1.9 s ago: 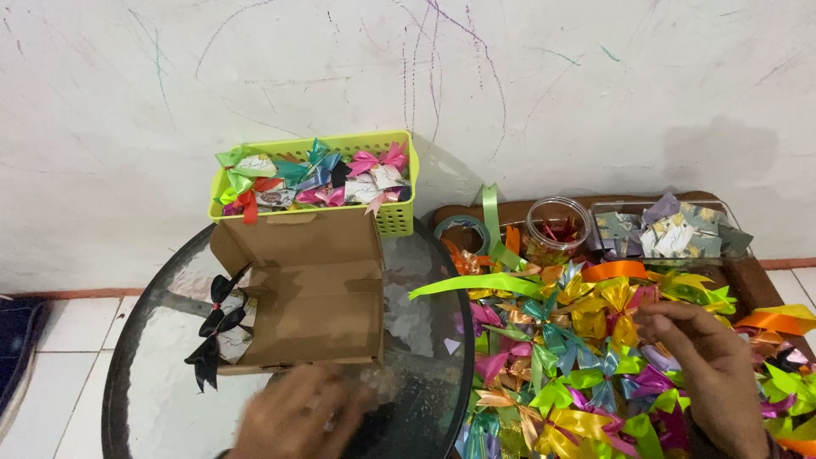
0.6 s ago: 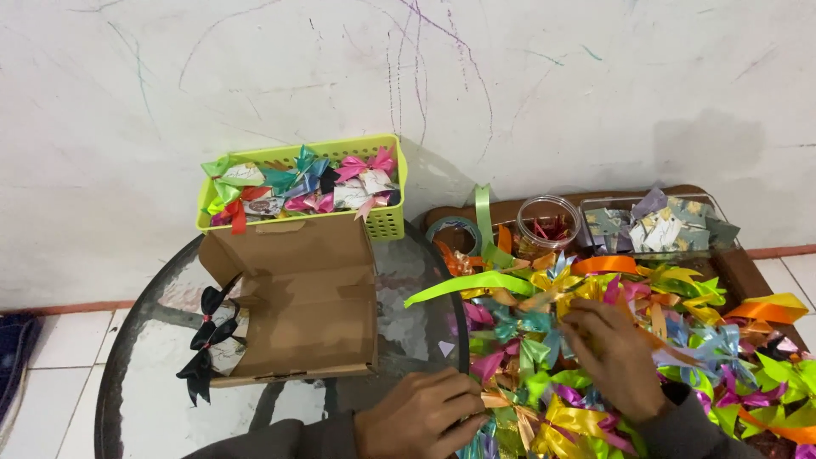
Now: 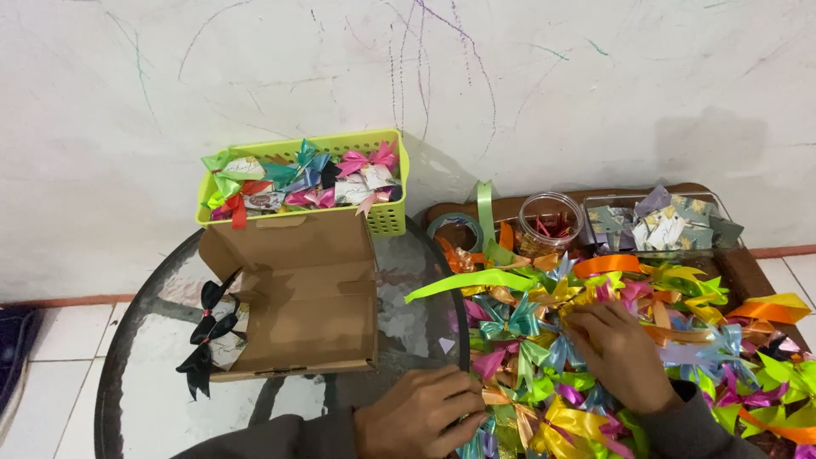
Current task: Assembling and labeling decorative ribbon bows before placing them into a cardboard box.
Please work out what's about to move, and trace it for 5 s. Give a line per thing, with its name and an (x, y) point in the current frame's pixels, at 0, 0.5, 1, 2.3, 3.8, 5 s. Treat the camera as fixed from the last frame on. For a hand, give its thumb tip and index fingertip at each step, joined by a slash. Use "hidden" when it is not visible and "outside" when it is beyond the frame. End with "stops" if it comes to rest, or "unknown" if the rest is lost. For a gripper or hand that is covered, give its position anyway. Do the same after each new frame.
yellow ribbon bow: hidden hidden (585, 312) (484, 329) (489, 360) (494, 359)
left hand: (481, 421)/(480, 414) (481, 422)/(480, 413) (479, 408)/(477, 401) (477, 343)/(479, 329) (481, 369)/(477, 362) (483, 368)/(482, 364)
right hand: (570, 336)/(570, 320) (576, 332)/(592, 283) (599, 310)/(599, 302) (510, 343)/(504, 312) (495, 371)/(495, 363) (496, 372)/(500, 364)

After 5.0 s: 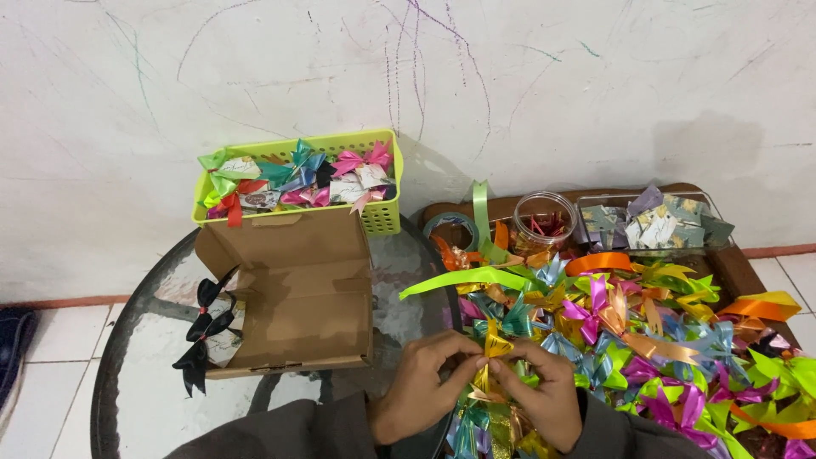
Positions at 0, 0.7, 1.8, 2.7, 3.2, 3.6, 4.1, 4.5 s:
small white label card: hidden hidden hidden hidden hidden hidden (594, 209) (535, 270)
right hand: (494, 368)/(497, 361) (496, 363)/(496, 362) (505, 351)/(490, 348) (580, 284)/(574, 269) (647, 229)/(651, 209) (607, 234)/(598, 210) (614, 209)/(614, 197) (564, 266)/(553, 254)

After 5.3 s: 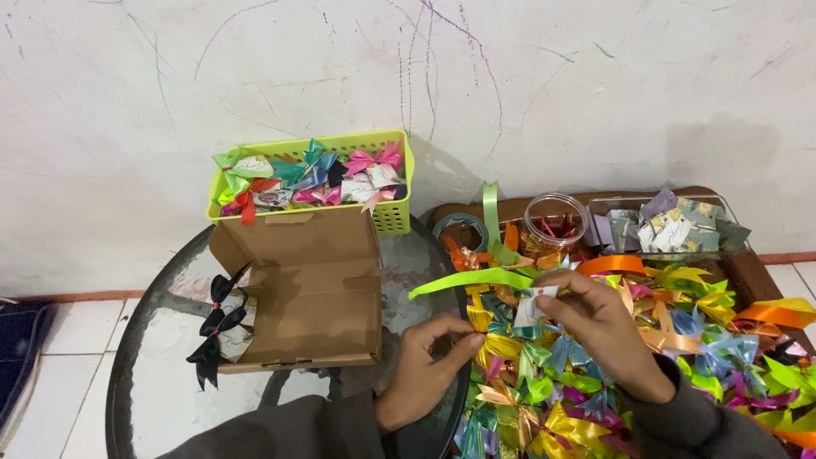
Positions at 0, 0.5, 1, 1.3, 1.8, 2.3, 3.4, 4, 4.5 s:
small white label card: (534, 306) (530, 302) (510, 312) (511, 327) hidden hidden (497, 330) stops
left hand: (479, 343)/(479, 343) (478, 344)/(475, 345) (480, 350)/(478, 340) (482, 356)/(481, 342) (478, 351)/(479, 339) (477, 351)/(478, 339) (467, 337)/(472, 333) stops
right hand: (542, 306)/(532, 295) (535, 308)/(536, 304) (516, 332)/(500, 315) (517, 354)/(494, 323) (501, 349)/(491, 334) (502, 346)/(499, 341) (501, 351)/(491, 319) (499, 343)/(485, 321) (506, 340)/(488, 322)

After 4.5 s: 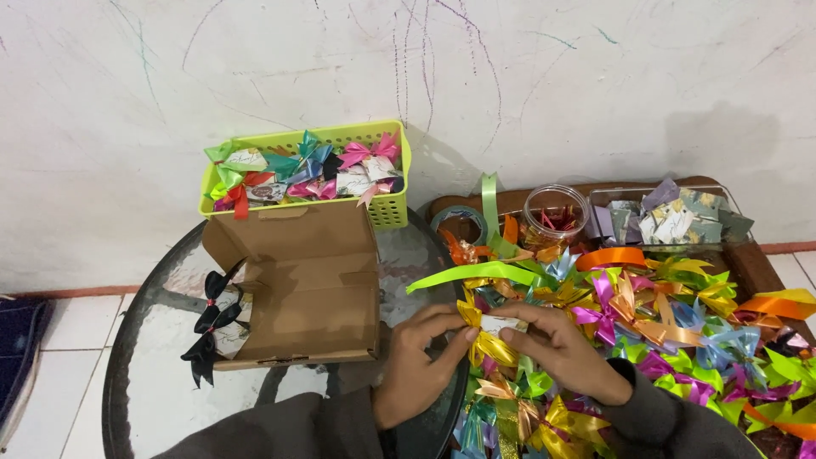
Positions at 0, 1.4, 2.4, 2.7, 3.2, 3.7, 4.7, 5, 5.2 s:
yellow ribbon bow: (481, 333) (493, 352) (483, 334) (482, 336) (490, 344) (490, 341) (488, 338) stops
small white label card: (501, 326) (511, 351) (498, 332) (495, 326) hidden hidden hidden hidden hidden
left hand: (473, 337)/(474, 325) (484, 354)/(482, 354) (469, 335)/(464, 338) (473, 340)/(469, 341) (479, 359)/(479, 350) (477, 356)/(475, 347) (479, 356)/(479, 343) stops
right hand: (506, 336)/(487, 318) (515, 340)/(508, 320) (496, 360)/(505, 339) (498, 355)/(505, 315) (504, 352)/(497, 330) (503, 350)/(506, 341) (501, 352)/(507, 311) (489, 358)/(490, 332) (491, 346)/(486, 335)

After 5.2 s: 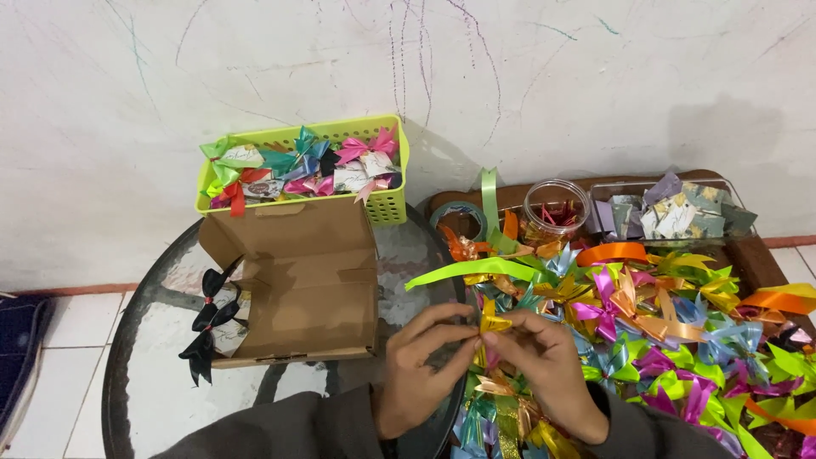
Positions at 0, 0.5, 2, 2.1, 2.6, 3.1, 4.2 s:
left hand: (476, 348)/(476, 335) (482, 347)/(478, 316) (475, 341)/(471, 329) (475, 341)/(471, 330) (474, 338)/(470, 332) (473, 335)/(467, 330) (468, 332)/(466, 325)
right hand: (492, 340)/(487, 329) (496, 332)/(487, 336) (486, 351)/(483, 296) (484, 359)/(479, 298) (507, 336)/(510, 328) (494, 352)/(499, 356) (478, 370)/(486, 328)

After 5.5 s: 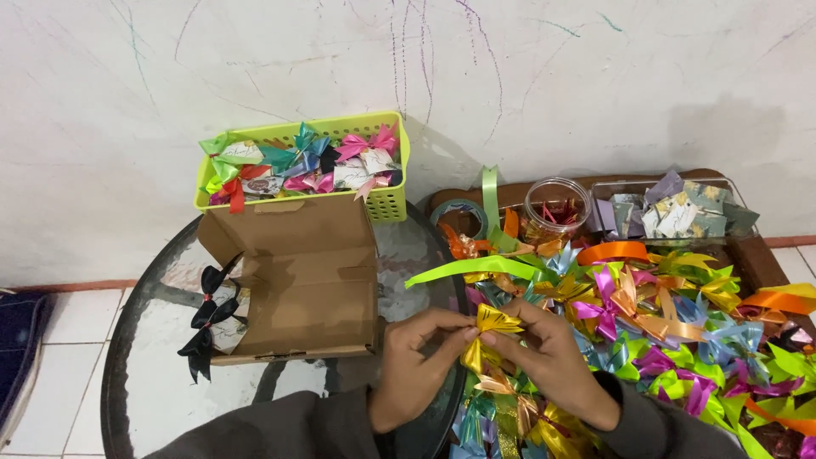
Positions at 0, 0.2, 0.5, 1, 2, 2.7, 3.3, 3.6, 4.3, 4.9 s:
left hand: (471, 336)/(473, 327) (469, 339)/(469, 329) (475, 352)/(474, 334) (477, 356)/(484, 329) (490, 368)/(486, 331) (474, 343)/(470, 335) (472, 338)/(471, 327) (474, 346)/(472, 336) stops
right hand: (487, 340)/(488, 336) (486, 338)/(483, 333) (490, 334)/(485, 328) (497, 332)/(498, 335) (496, 336)/(486, 326) (492, 340)/(485, 335) (491, 342)/(499, 347) (493, 339)/(520, 355) (489, 341)/(505, 352) (494, 334)/(491, 332)

